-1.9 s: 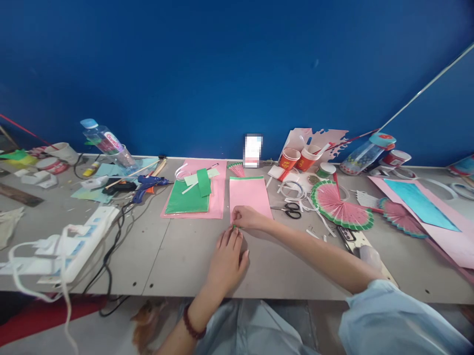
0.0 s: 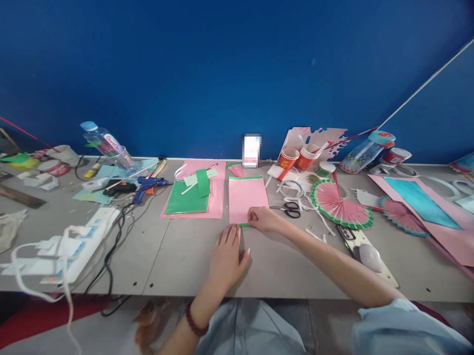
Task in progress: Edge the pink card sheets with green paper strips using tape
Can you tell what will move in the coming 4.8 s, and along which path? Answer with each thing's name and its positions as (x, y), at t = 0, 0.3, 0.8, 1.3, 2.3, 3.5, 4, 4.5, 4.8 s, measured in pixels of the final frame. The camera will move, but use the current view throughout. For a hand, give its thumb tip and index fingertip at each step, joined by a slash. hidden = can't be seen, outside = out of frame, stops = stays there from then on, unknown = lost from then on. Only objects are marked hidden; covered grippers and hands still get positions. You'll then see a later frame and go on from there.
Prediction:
pink card sheet with green edges: (248, 200) (248, 200) (248, 201) (247, 201) (248, 202) (244, 209) (251, 219) (259, 260) (251, 250)
left hand: (246, 249)/(241, 227) (249, 247)/(243, 227) (248, 246)/(244, 226) (248, 247)/(245, 227) (248, 247)/(244, 226) (246, 247)/(248, 239) (256, 232)/(259, 213) (268, 211)/(264, 220) (253, 207)/(254, 213)
right hand: (252, 223)/(249, 223) (252, 224)/(250, 223) (252, 223)/(251, 223) (252, 224)/(251, 223) (267, 222)/(271, 219) (271, 225)/(270, 221) (284, 217)/(282, 203) (276, 211)/(272, 197) (268, 211)/(262, 207)

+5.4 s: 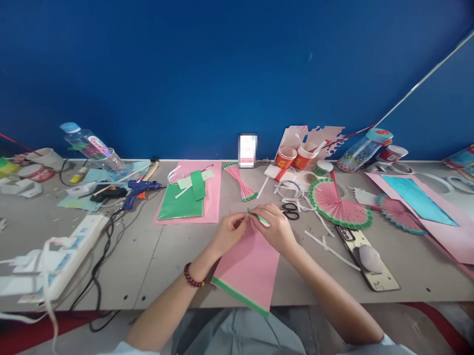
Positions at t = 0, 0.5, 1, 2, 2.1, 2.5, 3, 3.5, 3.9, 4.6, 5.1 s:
pink card sheet with green edges: (248, 264) (250, 267) (251, 267) (263, 259) (261, 257) (261, 256) (255, 262) (250, 267) stops
left hand: (251, 217)/(254, 224) (251, 221)/(249, 233) (250, 222)/(245, 234) (248, 219)/(247, 229) (247, 219)/(246, 229) (247, 221)/(251, 219) (252, 224)/(250, 213) (253, 224)/(251, 221) (253, 223)/(248, 226) (254, 225)/(252, 222) (248, 216)/(241, 229)
right hand: (254, 216)/(248, 214) (257, 216)/(252, 218) (258, 216)/(255, 217) (271, 205)/(270, 207) (275, 203)/(274, 206) (269, 206)/(267, 209) (264, 213)/(262, 215) (262, 216)/(261, 217) (261, 217)/(259, 219) (266, 215)/(262, 215) (269, 211)/(264, 212)

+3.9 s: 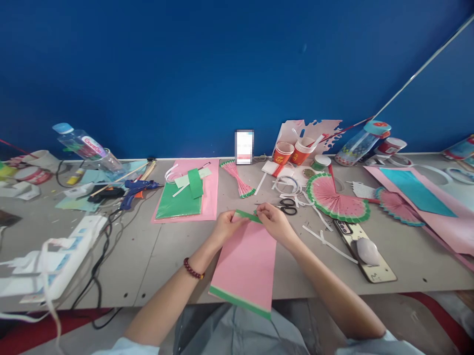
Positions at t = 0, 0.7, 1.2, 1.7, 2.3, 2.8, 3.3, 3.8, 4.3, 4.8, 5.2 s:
pink card sheet with green edges: (246, 262) (246, 263) (248, 262) (249, 260) (263, 261) (270, 256) (265, 253) (251, 263) (249, 266) (246, 264) (244, 266)
left hand: (251, 219)/(245, 223) (251, 221)/(249, 219) (246, 212)/(239, 225) (244, 212)/(245, 221) (243, 216)/(237, 225) (243, 221)/(246, 223) (249, 215)/(252, 213) (251, 218)/(247, 225) (251, 219)/(244, 229) (250, 221)/(242, 228) (251, 221)/(241, 226)
right hand: (258, 213)/(257, 215) (264, 211)/(260, 211) (267, 208)/(262, 209) (250, 214)/(249, 214) (258, 209)/(256, 210) (263, 204)/(263, 206) (261, 210)/(259, 208) (257, 219)/(252, 213) (253, 220)/(254, 222) stops

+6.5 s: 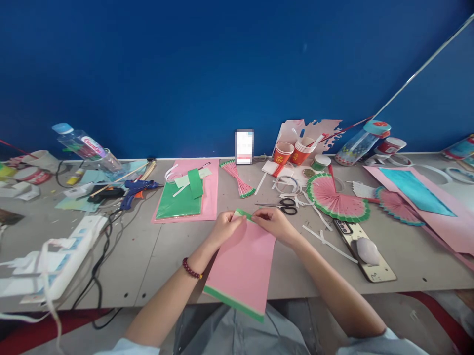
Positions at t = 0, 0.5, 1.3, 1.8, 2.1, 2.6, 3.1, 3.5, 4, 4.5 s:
left hand: (248, 216)/(232, 224) (248, 215)/(235, 224) (246, 217)/(239, 211) (252, 229)/(248, 221) (252, 227)/(248, 221) (253, 226)/(249, 221) (254, 228)/(251, 223) (254, 228)/(252, 224) (254, 228)/(252, 224) (255, 224)/(253, 221)
right hand: (253, 217)/(253, 223) (253, 219)/(251, 223) (268, 204)/(264, 205) (263, 208)/(260, 209) (264, 209)/(261, 211) (260, 209)/(255, 205) (256, 215)/(252, 212) (256, 216)/(250, 210) (255, 214)/(252, 210) (251, 213)/(252, 209)

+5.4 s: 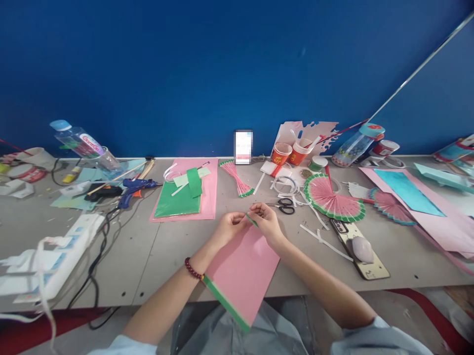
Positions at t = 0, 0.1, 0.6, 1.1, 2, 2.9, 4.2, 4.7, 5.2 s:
right hand: (250, 213)/(252, 211) (250, 214)/(252, 211) (250, 214)/(252, 211) (250, 212)/(251, 209) (251, 215)/(247, 214) (256, 222)/(257, 226) (253, 216)/(251, 211) (253, 218)/(248, 218) (255, 214)/(251, 216)

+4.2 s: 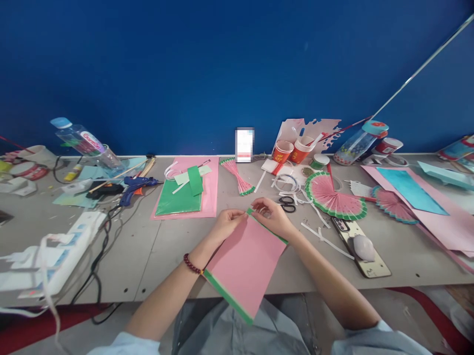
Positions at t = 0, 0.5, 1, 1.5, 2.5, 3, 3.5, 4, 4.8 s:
right hand: (254, 214)/(252, 209) (254, 216)/(248, 216) (256, 212)/(252, 214) (255, 214)/(251, 215) (254, 217)/(248, 216) (255, 217)/(248, 217) (250, 218)/(252, 220) stops

